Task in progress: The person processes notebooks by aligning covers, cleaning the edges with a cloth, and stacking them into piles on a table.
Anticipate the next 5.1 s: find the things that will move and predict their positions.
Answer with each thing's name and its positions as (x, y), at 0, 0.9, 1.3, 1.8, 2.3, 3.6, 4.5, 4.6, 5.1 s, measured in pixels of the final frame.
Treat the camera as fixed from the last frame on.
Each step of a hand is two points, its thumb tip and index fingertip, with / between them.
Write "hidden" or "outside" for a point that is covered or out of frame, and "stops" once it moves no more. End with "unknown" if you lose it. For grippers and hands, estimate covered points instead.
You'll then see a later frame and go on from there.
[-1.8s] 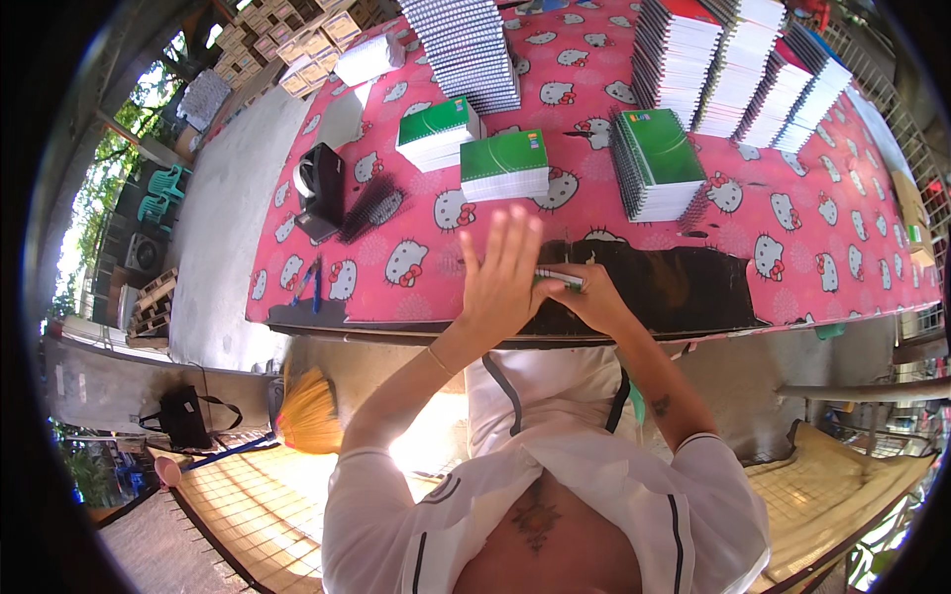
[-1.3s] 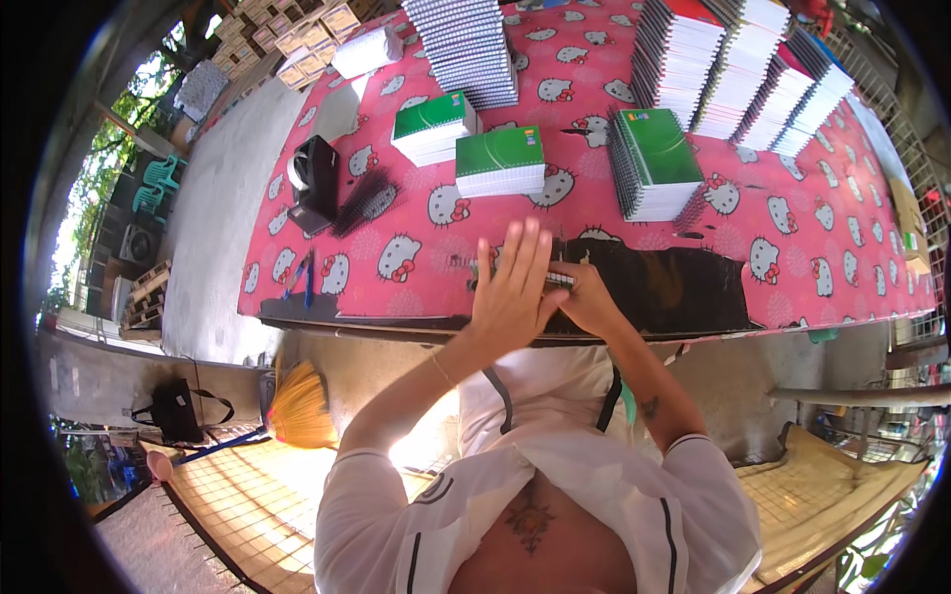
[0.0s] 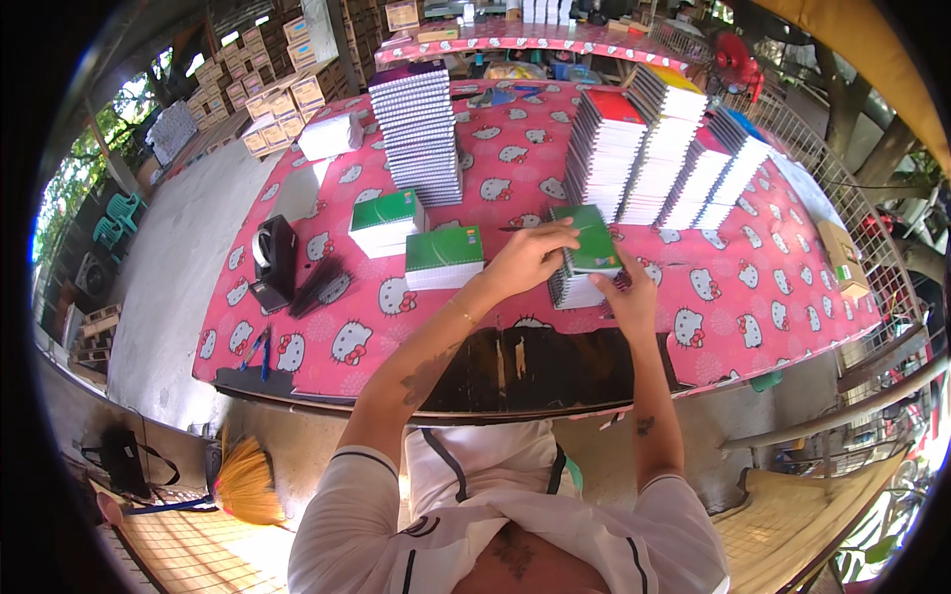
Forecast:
green notebook: (443, 248) (487, 311) (488, 350) (477, 355) (479, 356) (488, 365) (493, 364) (481, 366) (490, 362)
black spiral coil: hidden hidden hidden (319, 291) (427, 351) (457, 349) hidden hidden hidden
left hand: (558, 255)/(574, 246) (461, 324)/(475, 305) (330, 296)/(325, 285) (346, 297)/(343, 282) (426, 355)/(425, 342) (461, 355)/(461, 342) (486, 389)/(458, 334) (481, 379)/(452, 322) (486, 383)/(469, 336)
right hand: (592, 278)/(615, 248) (509, 330)/(516, 303) (503, 356)/(504, 329) (494, 356)/(489, 342) (497, 358)/(492, 345) (502, 365)/(496, 351) (494, 361)/(490, 345) (492, 362)/(487, 343) (491, 368)/(483, 346)

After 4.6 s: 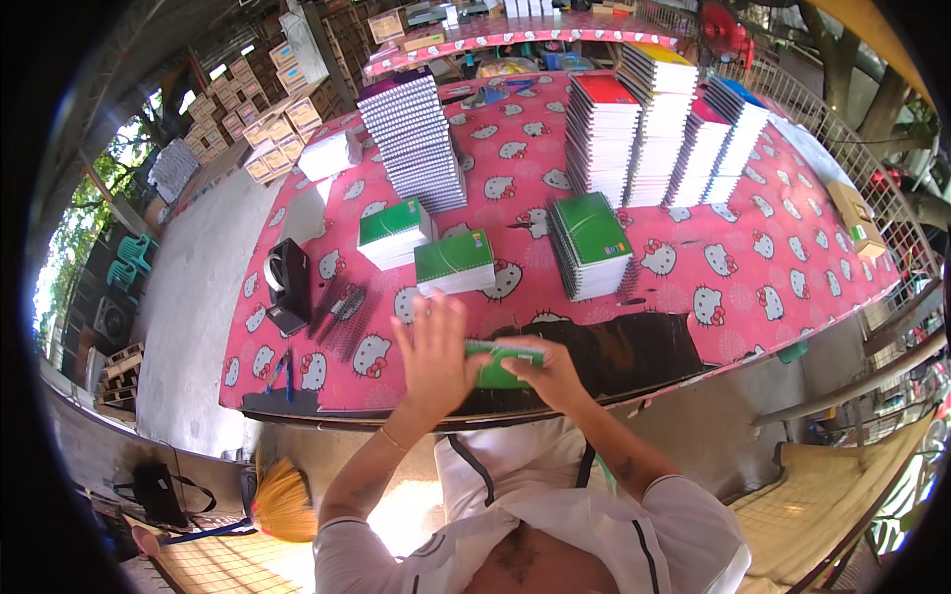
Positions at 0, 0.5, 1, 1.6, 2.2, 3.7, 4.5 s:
green notebook: (501, 365) (511, 361) (491, 356) (522, 361) (519, 335) (592, 222) (592, 222)
green notebook: (453, 255) (453, 255) (453, 255) (453, 255) (453, 255) (464, 272) (502, 350)
left hand: (503, 378)/(468, 324) (508, 382)/(487, 336) (527, 403)/(506, 353) (513, 359)/(513, 349) (519, 349)/(517, 331) (462, 312)/(468, 292) (395, 336)/(386, 326)
right hand: (512, 360)/(505, 342) (512, 366)/(502, 345) (510, 367)/(502, 347) (535, 354)/(528, 342) (532, 350)/(538, 323) (521, 320)/(526, 281) (514, 354)/(506, 340)

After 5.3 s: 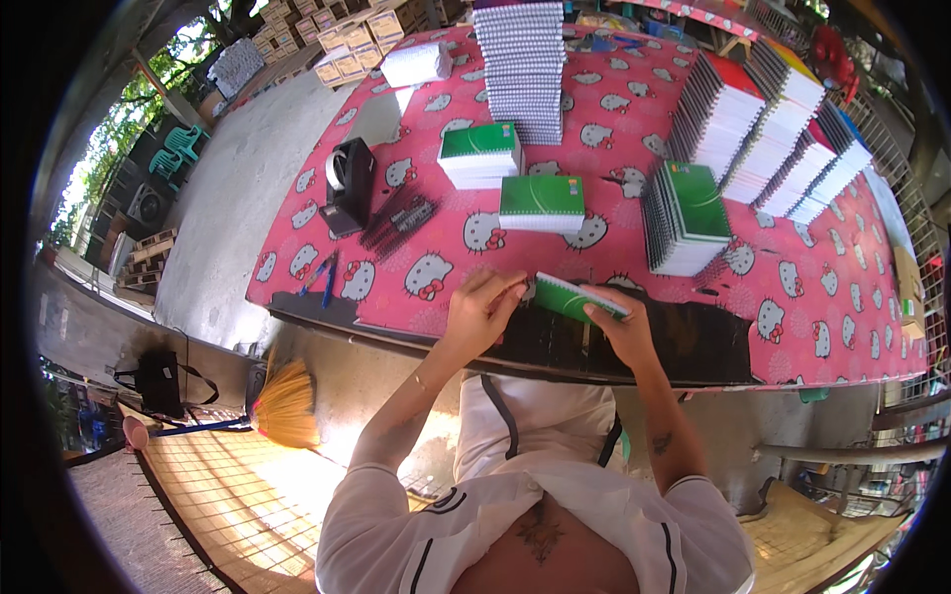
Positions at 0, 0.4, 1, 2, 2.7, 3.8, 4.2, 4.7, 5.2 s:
green notebook: (575, 300) (573, 300) (571, 305) (567, 323) (578, 317) (585, 325) (551, 306) (590, 321) (595, 336)
black spiral coil: (525, 287) (524, 284) (521, 283) (542, 300) hidden hidden hidden hidden hidden
left hand: (518, 290)/(521, 275) (522, 278)/(524, 277) (528, 286)/(523, 273) (539, 312)/(532, 298) (569, 346)/(547, 281) (586, 335)/(569, 273) (582, 368)/(573, 307) (584, 322)/(587, 303) (587, 330)/(591, 316)
right hand: (588, 307)/(583, 290) (586, 307)/(581, 288) (585, 312)/(579, 295) (579, 325)/(571, 306) (583, 321)/(579, 299) (573, 329)/(567, 308) (570, 325)/(565, 306) (593, 329)/(591, 307) (607, 323)/(617, 319)

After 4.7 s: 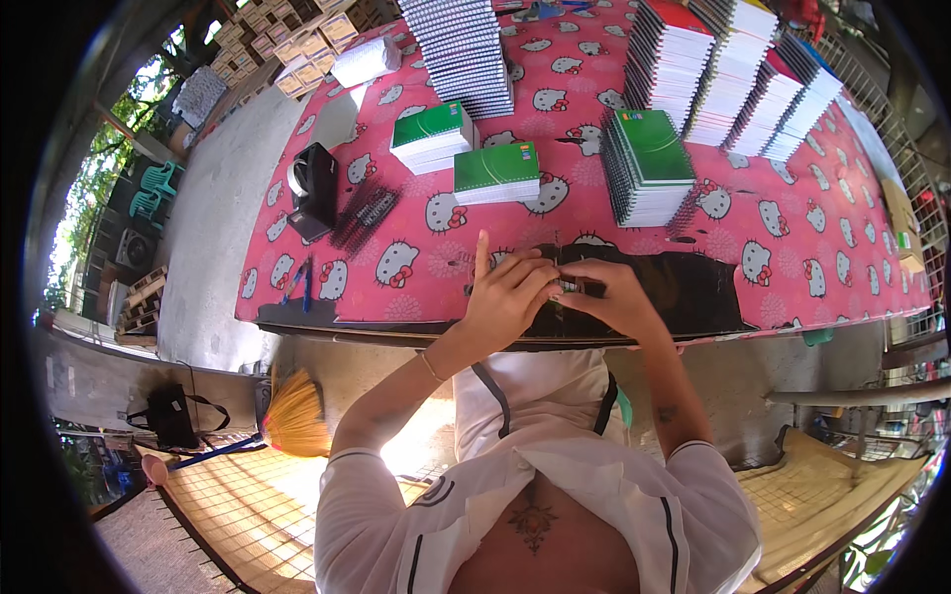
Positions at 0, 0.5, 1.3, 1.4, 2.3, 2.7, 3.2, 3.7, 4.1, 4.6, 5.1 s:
green notebook: (562, 285) (568, 299) (660, 151) (659, 149) stops
green notebook: (496, 166) (496, 166) (496, 166) (496, 166) (497, 168) (549, 263) (556, 261) stops
black spiral coil: hidden hidden hidden hidden hidden hidden (362, 207) (496, 265) (505, 252) (500, 258) (506, 249)
left hand: (554, 287)/(555, 267) (557, 295)/(559, 279) (630, 147)/(644, 139) (649, 118)/(654, 109) (498, 203)/(508, 181) (538, 256)/(524, 225) (375, 217)/(368, 203) (496, 262)/(499, 257) (506, 264)/(506, 241) (495, 256)/(494, 246) (511, 253)/(508, 238)
right hand: (565, 293)/(561, 271) (579, 285)/(588, 279) (669, 191)/(695, 154) (674, 180)/(701, 149) (561, 224)/(563, 196) (562, 269)/(570, 247) (571, 269)/(567, 253) (569, 273)/(560, 252) (570, 275)/(562, 255) stops

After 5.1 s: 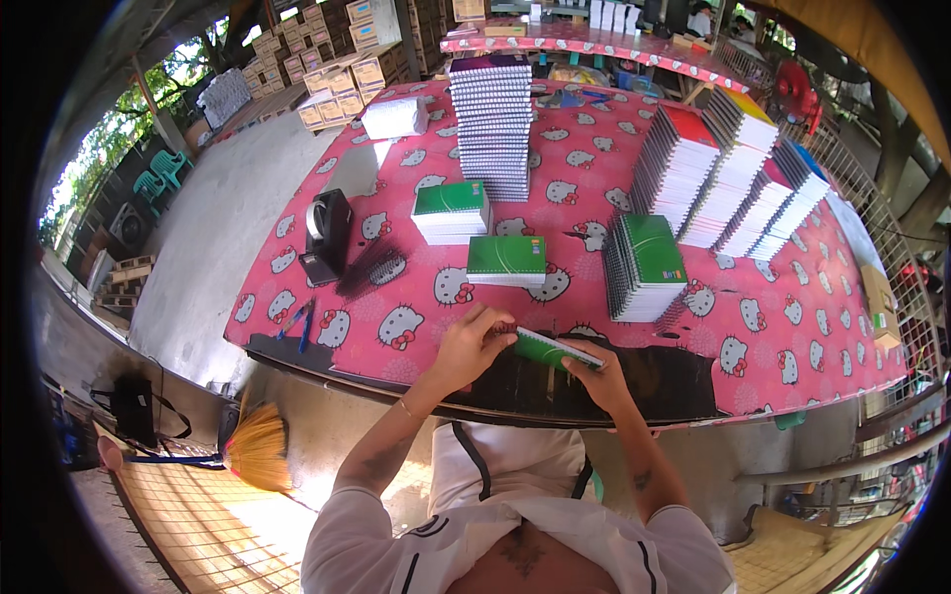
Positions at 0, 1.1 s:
black spiral coil: (505, 331) (528, 335)
left hand: (510, 335)/(508, 321) (529, 345)/(531, 333)

